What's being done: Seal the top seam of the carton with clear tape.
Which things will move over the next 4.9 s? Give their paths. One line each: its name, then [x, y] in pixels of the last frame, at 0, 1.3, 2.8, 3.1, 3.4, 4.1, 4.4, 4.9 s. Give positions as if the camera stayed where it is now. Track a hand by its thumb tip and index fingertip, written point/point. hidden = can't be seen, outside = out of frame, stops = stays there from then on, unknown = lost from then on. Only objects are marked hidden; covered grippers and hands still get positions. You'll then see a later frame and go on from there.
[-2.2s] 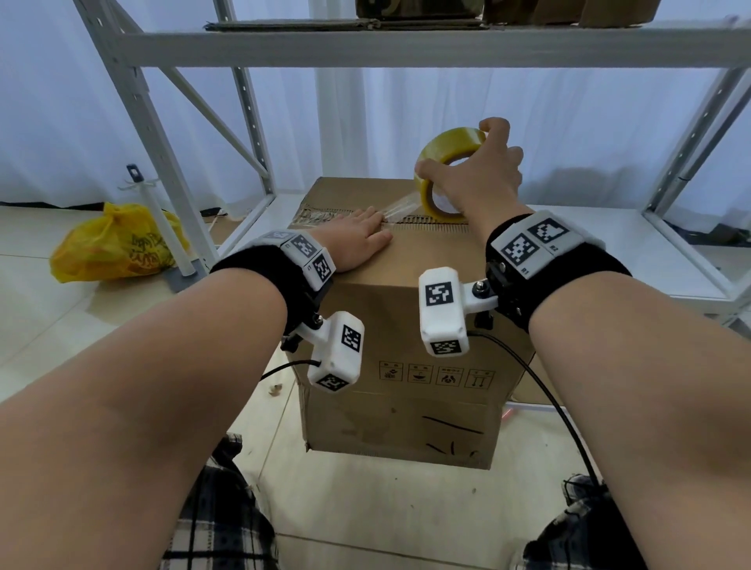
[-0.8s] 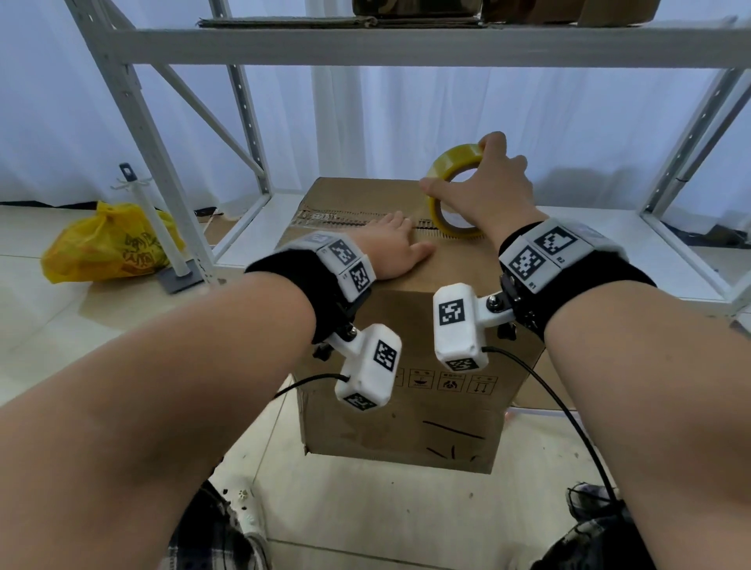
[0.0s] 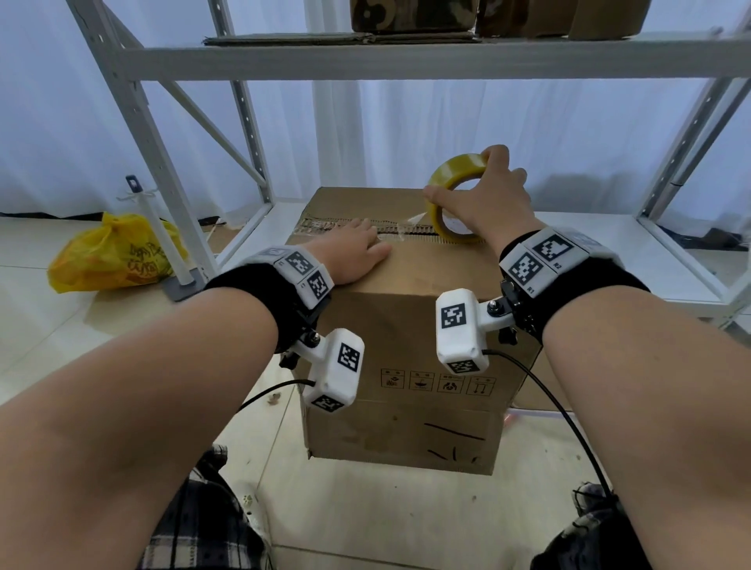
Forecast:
yellowish roll of clear tape: [461, 199] [454, 194] [465, 196] [470, 196] [473, 195] [465, 191] [454, 193] [486, 191]
left hand: [383, 245]/[369, 234] [399, 238]/[381, 216] [437, 245]/[425, 227] [362, 228]/[364, 224] [356, 235]/[349, 227] [405, 238]/[391, 213] stops
right hand: [426, 188]/[479, 161] [480, 183]/[487, 170] [438, 186]/[481, 152] [446, 182]/[488, 152] [448, 179]/[494, 149] [456, 151]/[498, 168] [435, 161]/[479, 163] [454, 173]/[506, 138]

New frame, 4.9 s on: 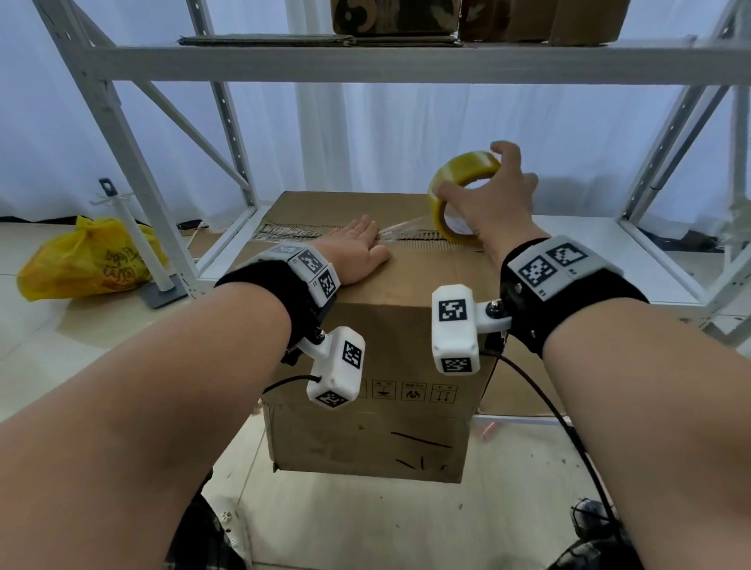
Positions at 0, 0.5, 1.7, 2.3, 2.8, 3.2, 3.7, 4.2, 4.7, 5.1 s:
yellowish roll of clear tape: [467, 197] [458, 199] [458, 197] [456, 165] [503, 197] [494, 197] [478, 200] [492, 199] [493, 198] [487, 198]
left hand: [385, 249]/[372, 223] [422, 251]/[400, 236] [412, 251]/[400, 230] [411, 253]/[398, 225] [411, 252]/[399, 228] [450, 255]/[434, 235] [318, 245]/[303, 232] [457, 260]/[433, 233] [446, 253]/[431, 231] [435, 248]/[426, 233]
right hand: [435, 179]/[487, 144] [426, 194]/[474, 152] [442, 167]/[490, 160] [429, 145]/[489, 129] [470, 180]/[535, 166] [457, 188]/[524, 167] [446, 205]/[506, 164] [458, 188]/[522, 168] [471, 173]/[525, 181] [462, 179]/[517, 172]

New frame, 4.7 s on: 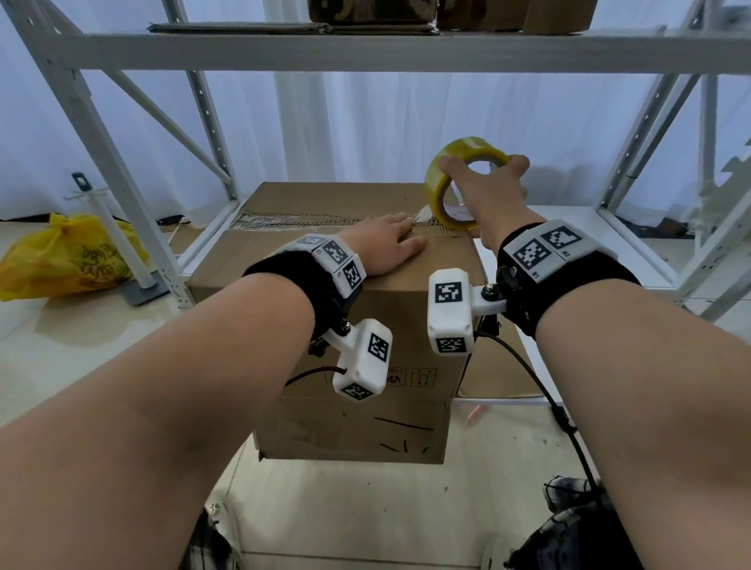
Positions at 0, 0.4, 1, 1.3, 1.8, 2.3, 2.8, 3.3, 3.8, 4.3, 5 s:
brown cardboard carton: [347, 301] [347, 301] [347, 301] [347, 301] [347, 301] [347, 301] [347, 301] [347, 301] [347, 301] [347, 301] [331, 304]
yellowish roll of clear tape: [466, 183] [465, 181] [503, 180] [509, 192] [499, 192] [496, 189] [550, 183] [526, 247] [432, 323] stops
left hand: [423, 239]/[410, 218] [412, 235]/[405, 221] [421, 239]/[411, 220] [426, 236]/[411, 222] [445, 238]/[436, 217] [435, 235]/[427, 212] [436, 238]/[426, 214] [435, 238]/[427, 217] [439, 235]/[450, 214] [347, 239]/[349, 224] [288, 235]/[259, 226]
right hand: [445, 159]/[499, 167] [437, 166]/[491, 159] [462, 174]/[522, 148] [472, 180]/[529, 170] [455, 184]/[513, 160] [487, 148]/[517, 170] [501, 169]/[555, 170] [491, 217]/[527, 242] [466, 216]/[436, 224] [444, 235]/[444, 247] [406, 233]/[432, 235]

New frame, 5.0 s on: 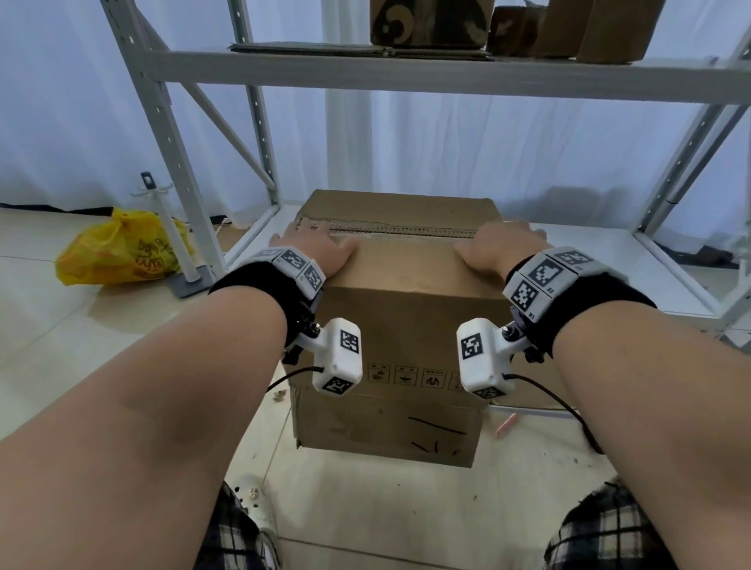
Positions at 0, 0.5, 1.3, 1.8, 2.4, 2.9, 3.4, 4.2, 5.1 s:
brown cardboard carton: [393, 303] [386, 313] [381, 297] [406, 288] [407, 292] [428, 268] stops
yellowish roll of clear tape: [523, 319] [523, 319] [523, 319] [523, 319] [523, 319] [523, 319] [523, 319] [454, 323] [462, 322]
left hand: [353, 239]/[323, 229] [419, 274]/[377, 276] [382, 243]/[335, 232] [391, 225]/[369, 207] [433, 258]/[411, 256] [425, 225]/[407, 228] [434, 240]/[441, 229] [439, 246]/[446, 233] [445, 276]/[435, 236]
right hand: [463, 243]/[485, 246] [467, 267]/[490, 280] [460, 222]/[471, 208] [473, 228]/[498, 226] [514, 237]/[513, 247] [491, 233]/[497, 228] [498, 226]/[508, 231] [447, 283]/[461, 300] [445, 290]/[459, 304]

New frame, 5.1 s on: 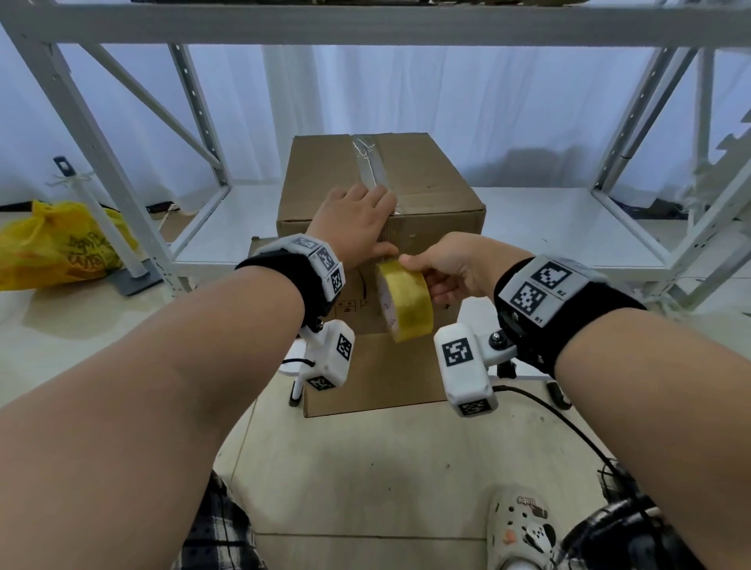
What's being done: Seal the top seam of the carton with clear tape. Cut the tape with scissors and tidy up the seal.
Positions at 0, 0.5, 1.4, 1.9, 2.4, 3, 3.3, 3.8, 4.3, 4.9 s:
yellowish roll of clear tape: [404, 300] [403, 316] [396, 312] [383, 296] stops
black-handled scissors: hidden hidden hidden hidden hidden [594, 333] [585, 327] [565, 284] [459, 161] [391, 166]
left hand: [395, 250]/[383, 207] [397, 243]/[385, 211] [395, 227]/[390, 205] [392, 236]/[390, 200] [406, 203]/[397, 199] [519, 274]/[515, 277] [535, 288]/[527, 294] [536, 255]/[538, 255] [386, 197]/[385, 190] [353, 228]/[343, 192]
right hand: [394, 265]/[410, 279] [393, 275]/[408, 292] [400, 282]/[412, 299] [415, 212]/[419, 192] [429, 223]/[429, 192] [602, 330]/[607, 325] [572, 342]/[589, 338] [565, 296]/[577, 287] [467, 187]/[468, 167] [405, 199]/[407, 169]

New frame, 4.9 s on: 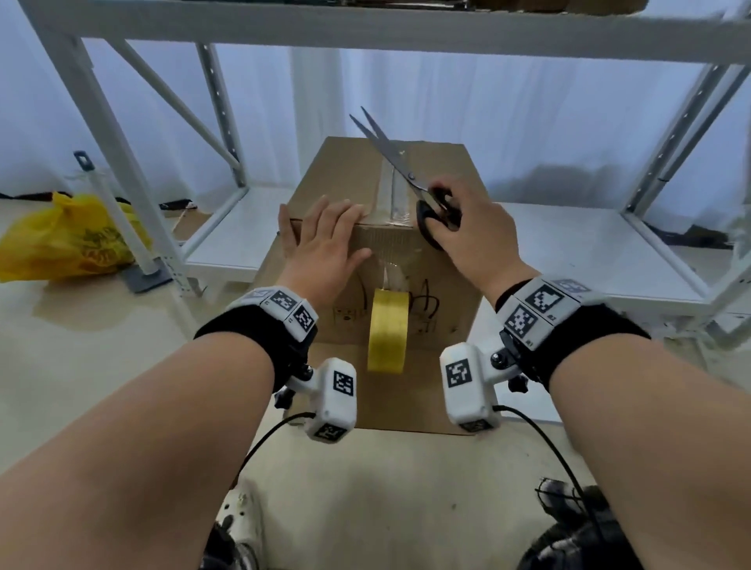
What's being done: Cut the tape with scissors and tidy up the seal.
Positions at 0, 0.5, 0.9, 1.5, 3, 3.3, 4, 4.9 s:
yellowish roll of clear tape: [388, 330] [388, 330] [376, 327] [383, 333] [377, 334] [376, 333] [480, 376] [546, 307]
black-handled scissors: [413, 182] [404, 199] [397, 223] [432, 278] [441, 297] [443, 296] [606, 354] [594, 361]
left hand: [367, 246]/[358, 206] [361, 263]/[344, 247] [392, 278]/[372, 279] [389, 282]/[383, 288] [378, 280]/[380, 288] [379, 280]/[378, 289] [506, 340]/[504, 333] [549, 328]/[573, 303]
right hand: [426, 219]/[430, 186] [426, 234]/[428, 196] [425, 252]/[422, 212] [429, 315]/[445, 288] [440, 317]/[454, 307] [441, 321]/[457, 306] [576, 369]/[628, 379] [584, 377]/[605, 360]

